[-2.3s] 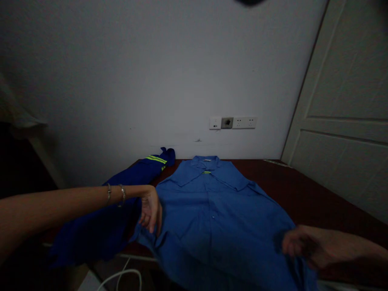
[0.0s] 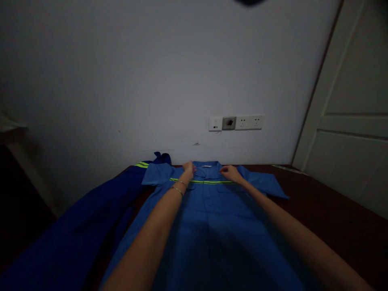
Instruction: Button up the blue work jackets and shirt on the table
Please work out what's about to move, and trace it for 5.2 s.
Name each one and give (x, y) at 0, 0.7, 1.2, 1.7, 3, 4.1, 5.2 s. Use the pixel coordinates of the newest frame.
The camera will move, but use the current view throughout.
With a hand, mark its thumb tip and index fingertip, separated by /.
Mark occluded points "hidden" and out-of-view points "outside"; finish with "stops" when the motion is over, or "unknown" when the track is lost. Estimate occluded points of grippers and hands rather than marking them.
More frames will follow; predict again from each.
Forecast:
light blue short-sleeved work shirt: (207, 218) (205, 212) (205, 208) stops
left hand: (191, 161)/(193, 163) (202, 175)/(203, 179) (206, 179)/(204, 181) (203, 176)/(203, 177) (206, 173)/(203, 178) (209, 171)/(207, 175) (204, 177)/(207, 178)
right hand: (222, 173)/(219, 173) (209, 177)/(207, 178) (208, 179)/(207, 179) (208, 180)/(207, 180) (207, 178)/(207, 180) (209, 178)/(208, 179) (205, 178)/(209, 181)

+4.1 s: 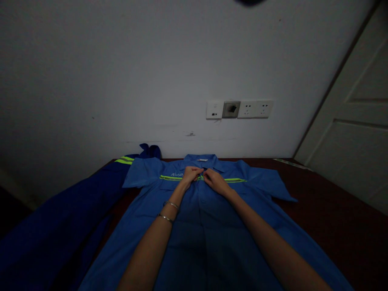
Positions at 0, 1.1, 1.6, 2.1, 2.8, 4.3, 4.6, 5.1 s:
light blue short-sleeved work shirt: (201, 213) (202, 215) (203, 215) (203, 218) stops
left hand: (205, 169)/(203, 173) (199, 176)/(202, 177) (199, 175)/(200, 175) (193, 165)/(194, 167) (167, 189)/(169, 188) (169, 191)/(172, 193) (169, 183)/(173, 181) (169, 183)/(173, 181)
right hand: (205, 177)/(204, 178) (200, 178)/(205, 180) (211, 177)/(213, 182) (205, 173)/(210, 179) (176, 188)/(174, 188) (172, 189)/(173, 190) (173, 184)/(171, 185) (176, 184)/(172, 183)

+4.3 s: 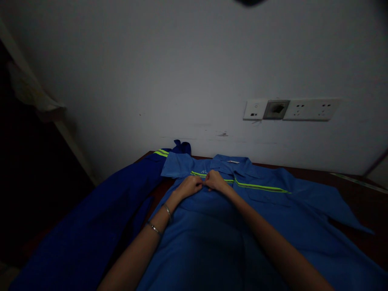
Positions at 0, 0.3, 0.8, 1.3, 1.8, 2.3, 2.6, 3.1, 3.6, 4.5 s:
left hand: (201, 186)/(204, 188) (202, 178)/(206, 177) (202, 178)/(206, 176) (202, 183)/(203, 185) (202, 183)/(203, 186) (202, 176)/(205, 176) (202, 175)/(204, 173) (200, 174)/(201, 173) (204, 179)/(206, 180) (203, 179)/(205, 180)
right hand: (204, 184)/(205, 185) (206, 179)/(203, 180) (209, 180)/(204, 178) (207, 180)/(206, 182) (206, 181)/(207, 181) (203, 177)/(204, 180) (204, 177)/(204, 179) (207, 176)/(207, 179) (207, 175)/(210, 179) (208, 178)/(203, 174)

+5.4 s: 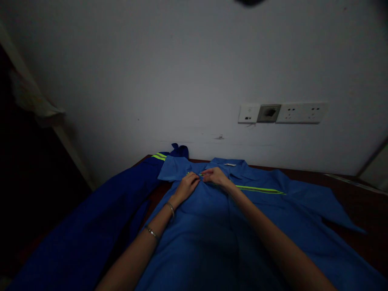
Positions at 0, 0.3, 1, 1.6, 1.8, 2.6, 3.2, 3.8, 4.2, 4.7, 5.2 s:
left hand: (199, 180)/(201, 180) (198, 181)/(199, 185) (198, 182)/(196, 184) (194, 172)/(196, 175) (193, 170)/(196, 174) (201, 180)/(202, 180) (200, 181)/(200, 184) (199, 181)/(199, 184) (199, 181)/(198, 184) (198, 181)/(199, 183) (180, 176)/(183, 173)

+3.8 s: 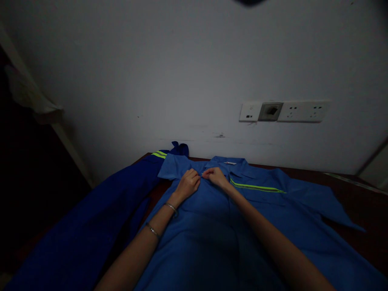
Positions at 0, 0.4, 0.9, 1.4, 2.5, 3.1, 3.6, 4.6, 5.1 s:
light blue short-sleeved work shirt: (232, 222) (232, 223) (232, 223) (232, 226) (232, 220) (230, 213) stops
left hand: (199, 179)/(199, 183) (199, 179)/(199, 182) (199, 179)/(199, 181) (180, 174)/(183, 171) (261, 204)/(264, 202) (261, 199)/(262, 199) (263, 193)/(261, 193) (261, 187)/(262, 186) (256, 182)/(260, 174)
right hand: (203, 176)/(201, 176) (203, 176)/(201, 176) (206, 174)/(203, 173) (219, 158)/(217, 159) (264, 196)/(272, 203) (268, 193)/(273, 200) (268, 191)/(272, 195) (263, 187)/(263, 189) (265, 185)/(263, 187)

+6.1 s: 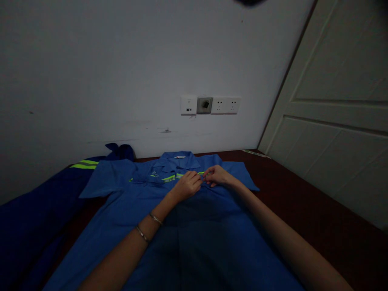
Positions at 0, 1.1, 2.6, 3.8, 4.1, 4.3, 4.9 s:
light blue short-sleeved work shirt: (178, 214) (177, 214) (178, 214) (178, 226) (179, 229) stops
left hand: (201, 185)/(201, 184) (198, 175)/(200, 175) (203, 179)/(202, 182) (170, 192)/(172, 194) (173, 196)/(171, 205) (176, 203)/(174, 210) (179, 204)/(175, 209)
right hand: (204, 180)/(203, 177) (200, 177)/(200, 176) (205, 175)/(203, 178) (202, 183)/(205, 172) (196, 186)/(196, 180) (187, 196)/(185, 197) (183, 200)/(180, 201)

